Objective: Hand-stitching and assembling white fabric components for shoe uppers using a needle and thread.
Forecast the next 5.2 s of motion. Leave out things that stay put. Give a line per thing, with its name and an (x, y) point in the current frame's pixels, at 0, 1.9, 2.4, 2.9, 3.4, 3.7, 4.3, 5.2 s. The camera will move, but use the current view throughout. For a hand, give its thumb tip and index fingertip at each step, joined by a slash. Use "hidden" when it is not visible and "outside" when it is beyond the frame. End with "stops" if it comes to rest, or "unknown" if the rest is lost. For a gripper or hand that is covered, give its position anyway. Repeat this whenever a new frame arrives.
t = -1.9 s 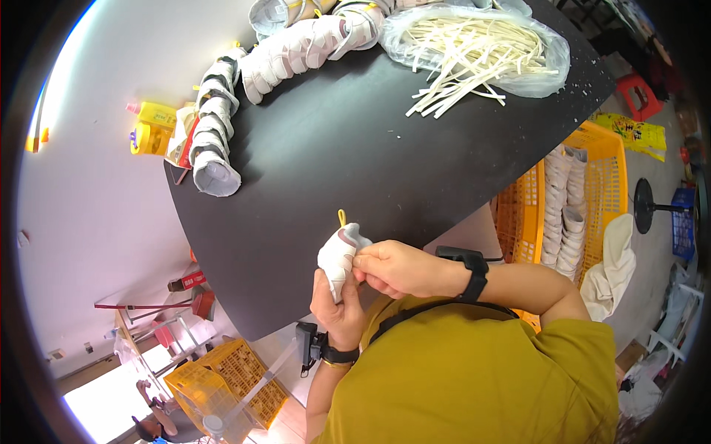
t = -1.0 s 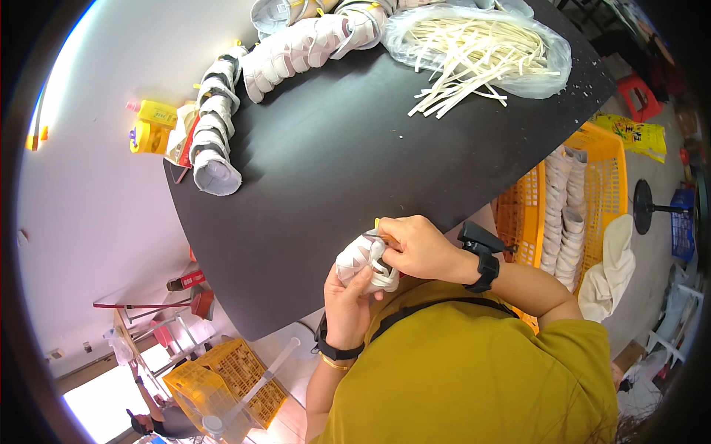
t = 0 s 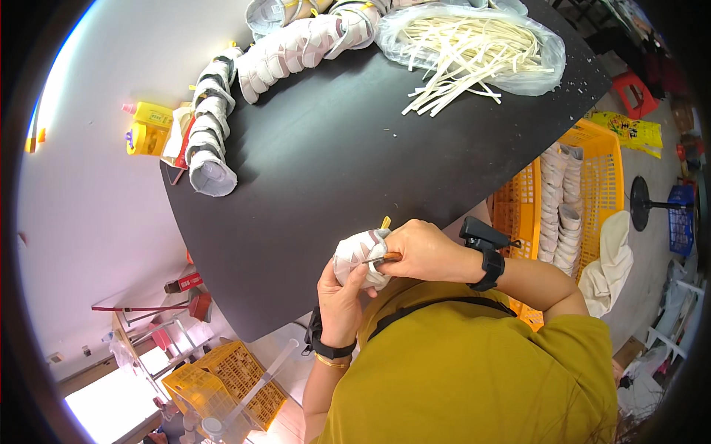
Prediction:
white shoe upper with yellow tabs: (360, 255) (355, 264) (339, 254) (339, 254) (339, 255) (329, 258) stops
wooden-handled hook needle: (386, 258) (398, 234) (386, 243) (387, 246) (388, 249) (375, 255) (362, 273) (363, 273)
left hand: (361, 265)/(358, 250) (328, 290)/(358, 266) (346, 273)/(352, 255) (353, 276)/(351, 260) (356, 277)/(349, 263) (345, 277)/(336, 264) stops
right hand: (381, 267)/(387, 262) (381, 266)/(383, 269) (362, 255)/(364, 257) (362, 257)/(366, 261) (365, 262)/(370, 265) (375, 267)/(376, 268) (375, 280)/(365, 271) (375, 279)/(374, 272)

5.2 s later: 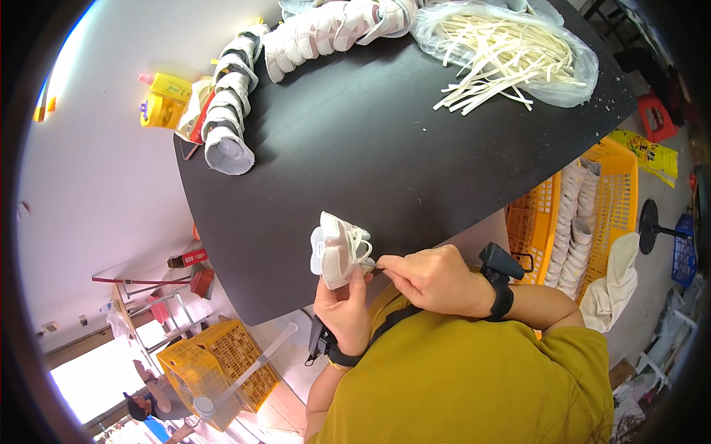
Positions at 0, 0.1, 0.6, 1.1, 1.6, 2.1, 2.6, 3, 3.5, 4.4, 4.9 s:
white shoe upper with yellow tabs: (340, 249) (341, 248) (343, 240) (323, 235) (358, 239) (355, 240) (363, 239) (374, 243) (368, 238) (369, 242) (360, 235)
wooden-handled hook needle: (379, 268) (378, 265) (369, 263) (361, 260) (391, 249) (394, 234) hidden hidden hidden hidden hidden
left hand: (357, 270)/(347, 256) (358, 268)/(350, 255) (352, 263)/(353, 256) (330, 252)/(328, 244) (361, 266)/(364, 253) (360, 265)/(363, 256) (354, 269)/(368, 254) (355, 264)/(367, 250) (360, 264)/(366, 247) (353, 252)/(343, 225) (354, 250)/(336, 221)
right hand: (391, 275)/(391, 268) (395, 274)/(399, 272) (369, 264)/(368, 268) (372, 270)/(382, 272) (382, 257)/(380, 262) (404, 236)/(397, 229) (403, 252)/(383, 242) (393, 234)/(366, 225) (390, 234)/(365, 222) (388, 233)/(389, 227) (382, 242)/(377, 231)

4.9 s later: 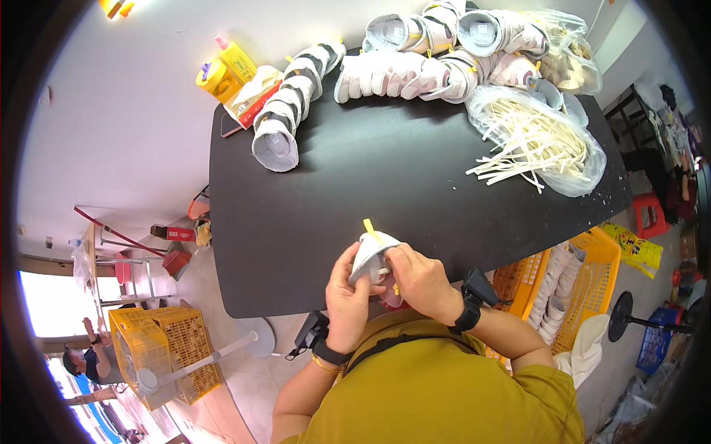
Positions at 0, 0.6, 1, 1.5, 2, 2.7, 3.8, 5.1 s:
left hand: (366, 273)/(357, 243) (370, 266)/(364, 244) (375, 269)/(363, 241) (372, 270)/(361, 245) (368, 265)/(359, 249) (364, 262)/(362, 248) (358, 262)/(361, 263) (368, 273)/(377, 246)
right hand: (392, 273)/(393, 261) (387, 270)/(381, 254) (388, 270)/(384, 264) (387, 272)/(384, 265) (386, 267)/(383, 259) (383, 262)/(373, 257) (379, 264)/(371, 257) (393, 235)/(398, 226)

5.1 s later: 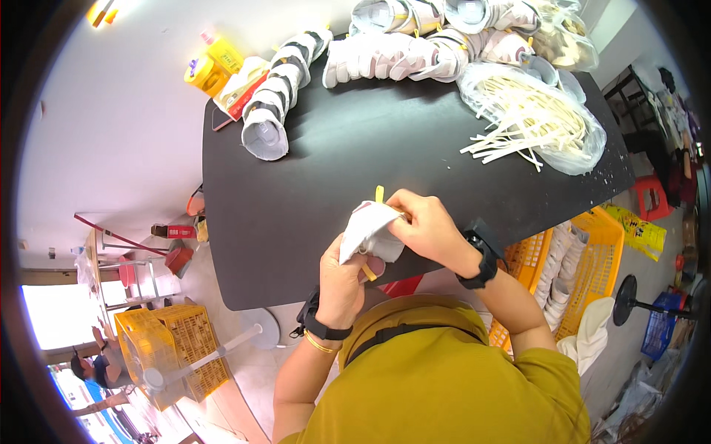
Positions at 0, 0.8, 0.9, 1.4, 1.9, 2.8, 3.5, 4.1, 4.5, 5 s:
white shoe upper with yellow tabs: (370, 233) (368, 231) (369, 232) (374, 233) (365, 232) (360, 230) (387, 245) (378, 276) (371, 286) (349, 250)
wooden-handled hook needle: hidden hidden hidden hidden hidden hidden hidden (417, 247) (401, 254) (389, 262)
left hand: (364, 258)/(372, 230) (375, 246)/(367, 226) (374, 248)/(365, 228) (376, 250)/(370, 230) (370, 244)/(366, 225) (336, 234)/(348, 221) (342, 263)/(357, 246) (350, 275)/(361, 254) (355, 288)/(361, 262) (343, 267)/(340, 252)
right hand: (387, 217)/(392, 208) (397, 256)/(393, 247) (395, 254)/(391, 246) (399, 238)/(389, 224) (389, 242)/(381, 231) (398, 249)/(384, 236) (417, 263)/(413, 250) (407, 267)/(405, 271) (385, 273)/(385, 270) (374, 266)/(369, 257)

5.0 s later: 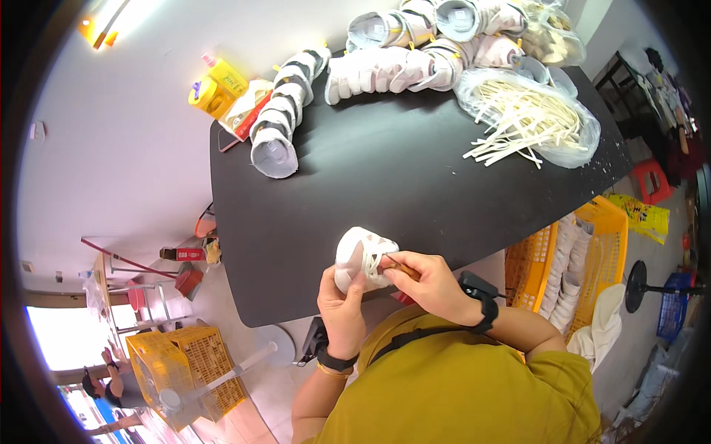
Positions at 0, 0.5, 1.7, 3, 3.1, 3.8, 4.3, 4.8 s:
white shoe upper with yellow tabs: (364, 259) (373, 271) (367, 272) (372, 262) stops
wooden-handled hook needle: (403, 268) (399, 271) (416, 255) (399, 281) stops
left hand: (359, 275)/(356, 261) (362, 278)/(366, 263) (345, 271)/(356, 259) (381, 295)/(365, 267) (381, 294)/(364, 266) (384, 292)/(366, 264) stops
right hand: (389, 272)/(383, 264) (390, 273)/(385, 273) (400, 263)/(394, 267) (384, 292)/(388, 281) (386, 290)/(390, 278) (389, 282)/(394, 271) (388, 283)/(393, 274) (389, 289)/(395, 281)

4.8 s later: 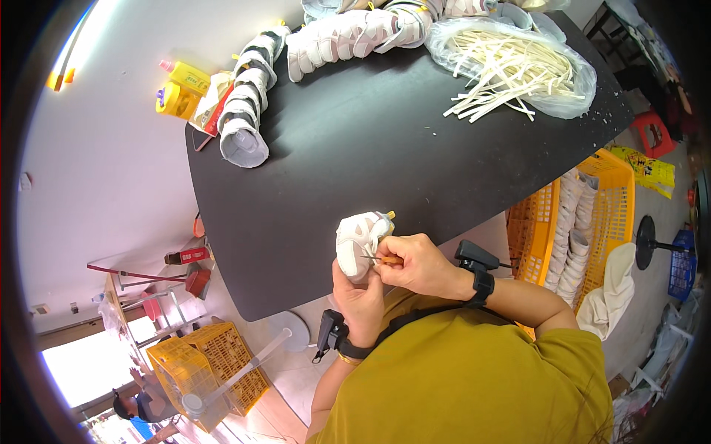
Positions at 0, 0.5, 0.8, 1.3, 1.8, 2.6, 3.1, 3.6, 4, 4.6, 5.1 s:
white shoe upper with yellow tabs: (361, 241) (360, 242) (362, 236) (367, 245) (374, 252) (366, 251) (359, 261) (267, 185) (262, 169) (241, 173) (241, 173)
wooden-handled hook needle: (383, 259) (390, 256) (397, 252) (396, 247) (397, 242) (406, 243) (416, 146) (421, 53) outside (417, 43) (412, 90)
nested stack of white shoe uppers: (358, 33) (358, 33) (358, 33) (358, 33) (358, 33) (358, 33) (358, 33) (358, 33) (358, 33) (356, 36) (382, 43)
white unlaced shoe upper: (294, 61) (294, 61) (294, 61) (294, 61) (294, 61) (294, 61) (294, 61) (294, 61) (294, 61) (296, 57) (329, 121)
left hand: (374, 267)/(355, 247) (370, 266)/(349, 242) (370, 267)/(351, 242) (355, 253)/(361, 236) (366, 262)/(368, 245) (361, 263)/(358, 247) (350, 286)/(326, 259) (261, 180)/(265, 183) (255, 174)/(241, 164) (309, 69)/(286, 67) (326, 126)/(327, 137)
right hand: (377, 270)/(384, 260) (382, 263)/(381, 250) (383, 256)/(383, 245) (384, 249)/(378, 239) (384, 253)/(386, 252) (396, 247)/(397, 241) (384, 260)/(367, 221) (395, 138)/(387, 144) (413, 13)/(417, 16) (365, 42)/(365, 24) (399, 95)/(396, 83)

